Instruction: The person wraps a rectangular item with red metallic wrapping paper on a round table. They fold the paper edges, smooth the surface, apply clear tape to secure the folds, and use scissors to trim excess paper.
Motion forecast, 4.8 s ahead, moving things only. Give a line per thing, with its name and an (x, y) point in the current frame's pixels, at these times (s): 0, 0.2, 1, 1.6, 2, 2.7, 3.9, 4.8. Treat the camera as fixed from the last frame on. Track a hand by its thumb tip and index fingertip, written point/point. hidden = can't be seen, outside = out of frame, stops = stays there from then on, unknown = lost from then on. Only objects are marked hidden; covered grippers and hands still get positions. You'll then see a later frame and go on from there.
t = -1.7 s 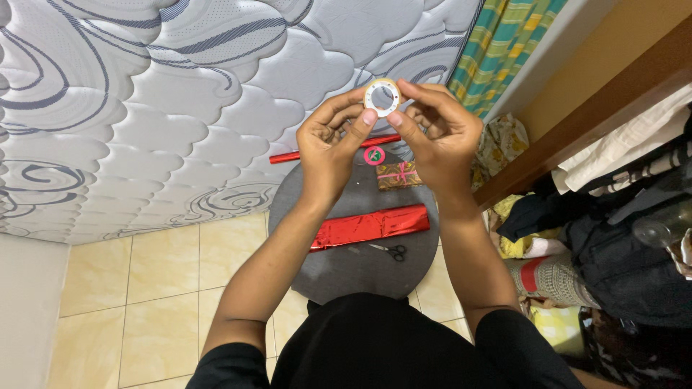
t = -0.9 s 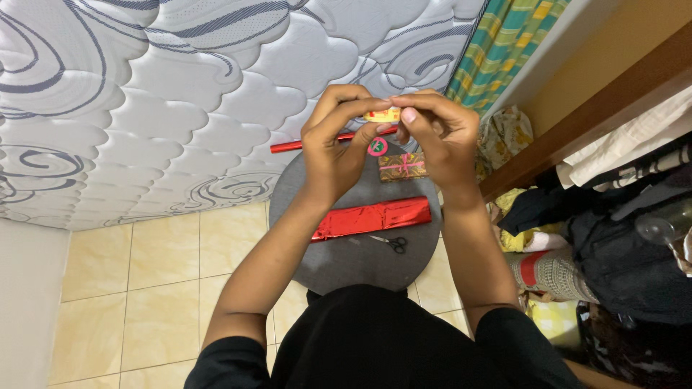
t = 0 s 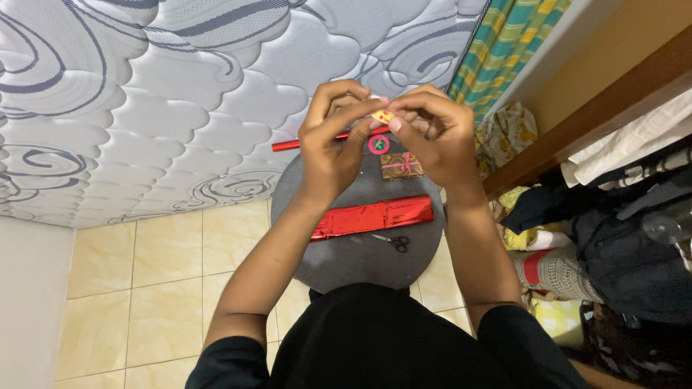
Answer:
small roll of clear tape: (381, 111) (383, 116) (381, 122) (379, 125) (380, 126) (376, 123) (384, 138) (383, 138)
left hand: (378, 118)/(383, 99) (373, 123)/(386, 106) (369, 125)/(378, 113) (372, 124)/(376, 111) (372, 125)/(377, 107) (380, 137)/(373, 111) (379, 148)/(379, 130) (380, 146)/(382, 132)
right hand: (392, 120)/(391, 106) (394, 127)/(387, 113) (393, 127)/(386, 122) (394, 130)/(385, 126) (391, 131)/(384, 128) (394, 126)/(396, 115) (401, 140)/(388, 136) (397, 140)/(385, 137)

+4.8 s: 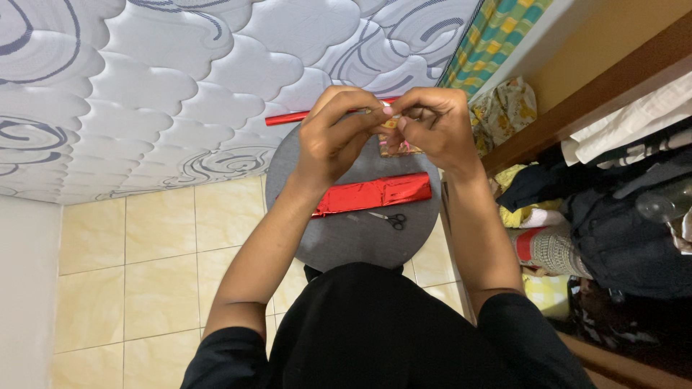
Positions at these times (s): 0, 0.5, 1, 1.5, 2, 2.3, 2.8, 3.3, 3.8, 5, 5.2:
small roll of clear tape: (387, 117) (387, 116) (387, 118) (386, 117) (386, 117) (386, 118) (385, 120) (379, 111) (371, 106) (365, 108) (365, 107)
left hand: (385, 126)/(388, 110) (381, 125)/(384, 108) (380, 129)/(385, 112) (383, 129)/(385, 109) (382, 128)/(385, 111) (381, 129)/(385, 110) (384, 131)/(390, 112) (378, 123)/(380, 107) (373, 124)/(380, 103) (375, 122)/(358, 111) (377, 123)/(362, 112)
right hand: (401, 119)/(389, 116) (398, 124)/(387, 114) (399, 126)/(389, 116) (398, 123)/(387, 115) (396, 126)/(386, 116) (398, 124)/(387, 116) (398, 124)/(389, 118) (404, 120)/(392, 99) (388, 110)/(389, 106) (402, 106)/(393, 97) (387, 112)/(384, 100)

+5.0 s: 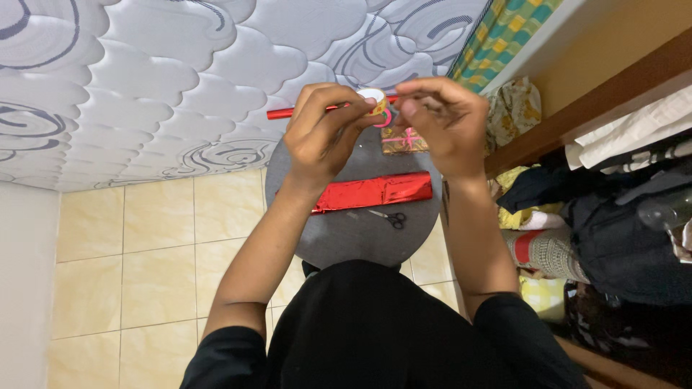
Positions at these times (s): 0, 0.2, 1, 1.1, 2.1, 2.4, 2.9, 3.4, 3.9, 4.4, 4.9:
small roll of clear tape: (372, 102) (372, 101) (368, 106) (366, 116) (381, 145) (369, 150) (340, 166) (336, 160) (353, 124) (380, 140) (387, 146)
black-handled scissors: (390, 218) (390, 218) (390, 218) (390, 218) (390, 218) (390, 218) (391, 216) (388, 222) (414, 147) (426, 141) (431, 143)
left hand: (382, 117)/(365, 105) (383, 118)/(369, 106) (375, 120)/(369, 96) (380, 120)/(372, 99) (386, 163)/(410, 113) (375, 167)/(383, 119) (348, 174)/(343, 139) (343, 169)/(338, 136) (362, 143)/(361, 88) (386, 161)/(403, 100) (395, 169)/(411, 101)
right hand: (409, 100)/(401, 91) (394, 106)/(392, 94) (398, 102)/(396, 98) (395, 106)/(393, 102) (410, 103)/(413, 104) (423, 115)/(416, 119) (401, 215)/(400, 211) (397, 230)/(396, 219) (427, 166)/(417, 144) (455, 157)/(438, 139) (457, 156)/(441, 141)

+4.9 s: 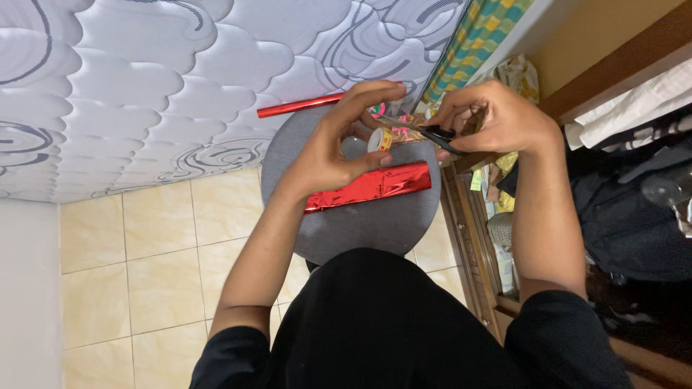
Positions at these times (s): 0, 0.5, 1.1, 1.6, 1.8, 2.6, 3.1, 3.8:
small roll of clear tape: (379, 140) (379, 141) (379, 149) (350, 153) (323, 155) (305, 166) stops
black-handled scissors: (426, 131) (428, 131) (425, 132) (406, 189) (392, 215) (391, 228) stops
left hand: (390, 162)/(402, 92) (389, 162)/(396, 93) (391, 174)/(395, 88) (357, 163)/(359, 108) (328, 161)/(329, 115) (345, 189)/(333, 148) (351, 199)/(346, 161) (355, 201)/(355, 168)
right hand: (454, 142)/(437, 126) (455, 145)/(438, 129) (447, 142)/(435, 126) (411, 201)/(411, 187) (399, 224)/(401, 215) (387, 204)/(389, 193) (378, 196)/(378, 183) (373, 175)/(370, 167)

